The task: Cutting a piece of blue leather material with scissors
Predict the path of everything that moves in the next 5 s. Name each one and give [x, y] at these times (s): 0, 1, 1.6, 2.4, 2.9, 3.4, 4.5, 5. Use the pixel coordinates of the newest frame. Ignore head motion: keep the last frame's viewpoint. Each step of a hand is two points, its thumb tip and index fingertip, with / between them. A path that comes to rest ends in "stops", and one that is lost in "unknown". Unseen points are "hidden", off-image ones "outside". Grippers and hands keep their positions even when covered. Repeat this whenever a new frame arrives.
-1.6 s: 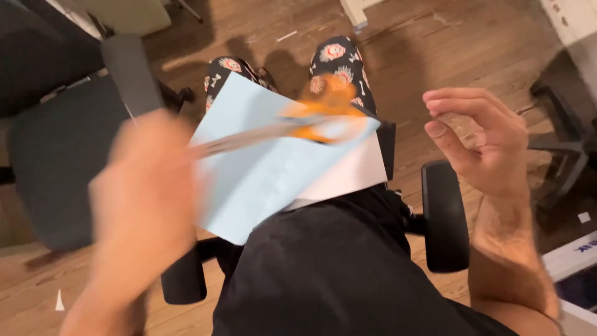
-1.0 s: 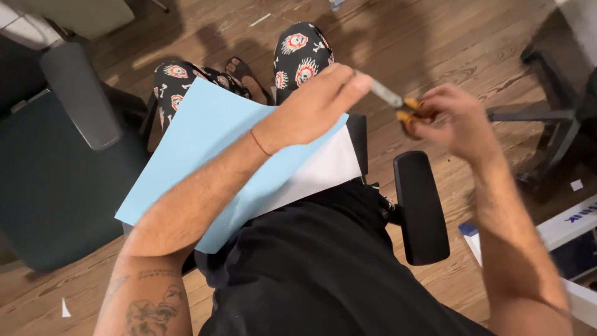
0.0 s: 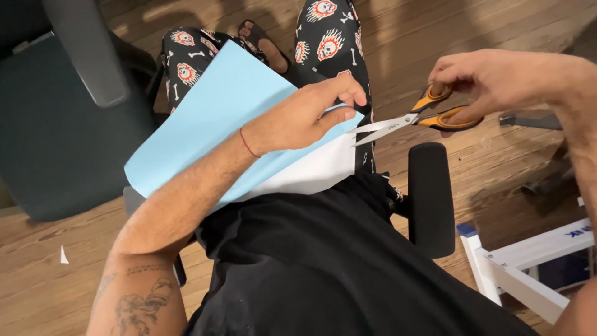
orange-handled scissors: [411, 119] [415, 118] [413, 127] [411, 136] [413, 136] [420, 133] [409, 23] hidden
bunch of blue, white and black sheets: [252, 126] [256, 129] [261, 124] [262, 123] [262, 125] [261, 128] [244, 161] [191, 132]
left hand: [352, 109]/[361, 104] [353, 101]/[358, 96] [354, 99]/[359, 94] [351, 102]/[360, 98] [354, 108]/[359, 104] [359, 114]/[361, 111] [239, 95]/[246, 98] outside
right hand: [454, 126]/[442, 109] [453, 135]/[460, 121] [451, 148]/[461, 132] [439, 165]/[460, 140] [443, 158]/[466, 130] [460, 147]/[470, 137] [321, 78]/[332, 91] unknown

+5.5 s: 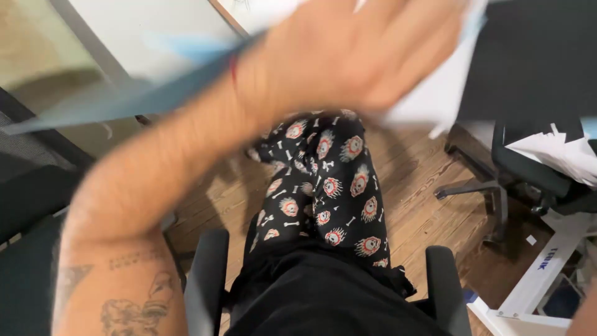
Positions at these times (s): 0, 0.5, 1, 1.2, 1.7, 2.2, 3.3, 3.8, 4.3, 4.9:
orange-handled scissors: [459, 95] [458, 129] [383, 142] [405, 134] [402, 137] [406, 146] [356, 189] [387, 164] [379, 147] [372, 177]
bunch of blue, white and black sheets: [410, 84] [316, 136] [280, 169] [290, 190] [296, 176] [287, 171] [282, 170] [280, 169] [291, 178] [294, 186]
left hand: [400, 76]/[412, 47] [340, 163]/[343, 160] [344, 139]/[343, 150] [343, 146]/[344, 152] [322, 163]/[328, 156] [316, 161]/[320, 152] [319, 168]/[316, 161] [307, 163]/[305, 158] [335, 151]/[341, 141] [326, 156]/[323, 146]
right hand: [561, 13]/[562, 27] [441, 134]/[426, 136] [386, 157]/[368, 161] [387, 152]/[376, 155] [387, 155]/[380, 151] [410, 162]/[395, 173] [367, 201]/[377, 221] [407, 178]/[394, 205] [400, 158]/[381, 180] [399, 182]/[397, 208]

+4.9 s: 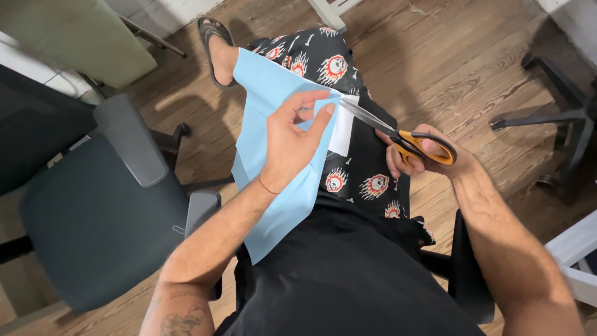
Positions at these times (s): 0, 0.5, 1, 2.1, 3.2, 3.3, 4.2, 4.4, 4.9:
orange-handled scissors: [392, 133] [393, 131] [391, 132] [388, 136] [407, 115] [400, 118] [397, 126] [398, 128] [399, 131]
left hand: [330, 106]/[327, 91] [330, 109]/[325, 95] [340, 113]/[335, 101] [329, 112]/[324, 100] [314, 105]/[311, 91] [331, 106]/[330, 91] [319, 100]/[317, 86] [320, 100]/[318, 86] [324, 103]/[324, 90]
right hand: [426, 145]/[419, 173] [428, 143]/[423, 171] [427, 144]/[426, 171] [425, 149]/[420, 175] [449, 128]/[431, 162] [457, 134]/[434, 163] [443, 125]/[434, 160] [436, 126]/[436, 160] [442, 130]/[438, 165]

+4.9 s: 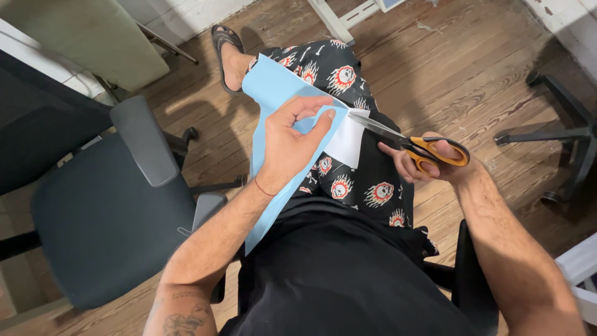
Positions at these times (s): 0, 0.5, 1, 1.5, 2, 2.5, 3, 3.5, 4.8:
orange-handled scissors: [403, 141] [401, 139] [435, 129] [440, 103] [404, 130] [395, 131] [395, 130] [390, 139] [461, 122]
left hand: [331, 111]/[331, 99] [317, 108]/[317, 93] [351, 128]/[354, 121] [374, 97]/[375, 110] [324, 103]/[328, 107] [322, 106]/[326, 99] [311, 115]/[322, 108] [316, 117]/[321, 111] [358, 109]/[365, 106]
right hand: [445, 141]/[441, 175] [438, 145]/[433, 177] [482, 142]/[463, 169] [481, 133]/[461, 164] [450, 125]/[439, 166] [435, 128]/[430, 168] [428, 130]/[429, 165] [431, 134]/[427, 173] [481, 174]/[438, 150]

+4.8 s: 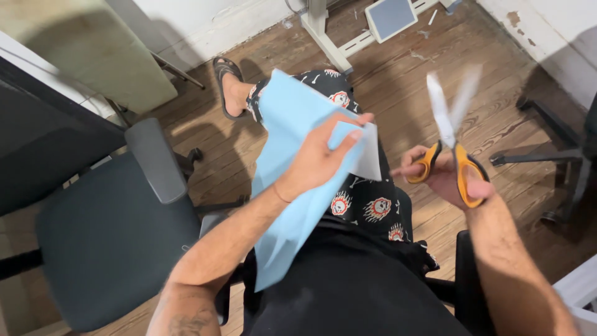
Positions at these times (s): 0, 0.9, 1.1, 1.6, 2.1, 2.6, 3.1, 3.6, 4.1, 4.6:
orange-handled scissors: [449, 140] [400, 132] [374, 176] [365, 177] [359, 173] [371, 175] [364, 174] [367, 175] [370, 172] [368, 168]
bunch of blue, white and black sheets: [303, 163] [306, 161] [303, 165] [302, 170] [304, 171] [302, 171] [301, 172] stops
left hand: [353, 128]/[360, 126] [321, 123]/[322, 123] [319, 126]/[324, 132] [318, 126]/[320, 132] [319, 133]/[323, 139] [315, 132]/[320, 137] [320, 137]/[324, 142] [320, 141]/[325, 147] stops
right hand: [469, 188]/[429, 166] [371, 164]/[372, 152] [372, 215]/[366, 211] [375, 200]/[361, 216] [355, 198]/[355, 217] [381, 196]/[368, 218] [371, 195]/[366, 219] [376, 194]/[372, 218] [387, 191]/[376, 215] [367, 191]/[377, 208]

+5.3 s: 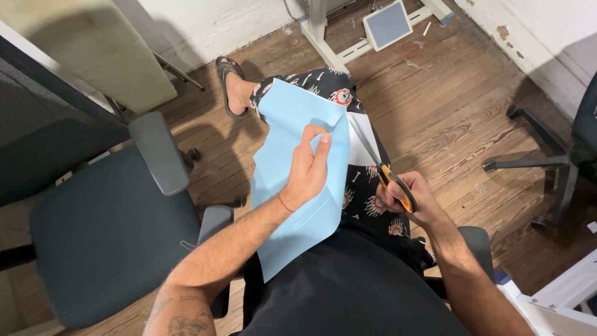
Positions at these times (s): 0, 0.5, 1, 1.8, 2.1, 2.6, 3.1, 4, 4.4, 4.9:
orange-handled scissors: [378, 163] [373, 163] [419, 133] [368, 149] [370, 155] [372, 151] [370, 149] [369, 107] [360, 150] [358, 146]
bunch of blue, white and black sheets: [303, 166] [304, 167] [301, 166] [296, 152] [298, 157] [300, 154] [299, 157] [288, 156] [288, 152] [290, 150]
left hand: [324, 138]/[329, 143] [328, 140]/[333, 144] [324, 133]/[327, 137] [315, 107]/[299, 115] [308, 113]/[297, 120] [312, 115]/[302, 119] [321, 120]/[310, 123] [290, 107]/[276, 108] [304, 108]/[287, 108] [312, 115]/[296, 113]
right hand: [388, 184]/[389, 204] [378, 184]/[386, 202] [397, 162]/[387, 171] [398, 149]/[389, 188] [397, 157]/[396, 197] [398, 152]/[396, 191] [391, 149]/[398, 187] [362, 134]/[358, 151] [384, 150]/[388, 192] [379, 147]/[385, 188]

